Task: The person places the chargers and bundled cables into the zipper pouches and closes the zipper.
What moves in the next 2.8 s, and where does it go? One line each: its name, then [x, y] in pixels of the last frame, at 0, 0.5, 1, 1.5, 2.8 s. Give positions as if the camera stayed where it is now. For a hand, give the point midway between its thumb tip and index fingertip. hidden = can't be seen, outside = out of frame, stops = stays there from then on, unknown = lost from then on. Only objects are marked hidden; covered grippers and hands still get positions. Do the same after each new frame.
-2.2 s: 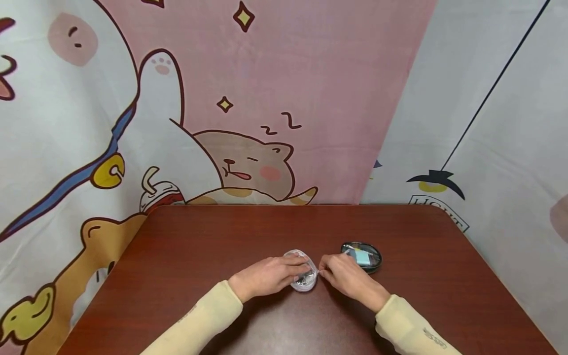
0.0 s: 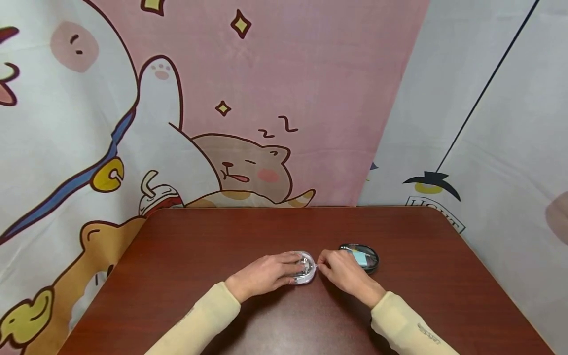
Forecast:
round lavender zipper pouch: [302, 267] [302, 267] [301, 267] [301, 267] [284, 264]
left hand: [307, 275] [306, 274] [307, 273] [308, 273] [291, 267]
right hand: [326, 266] [327, 271] [322, 277] [318, 282] [339, 269]

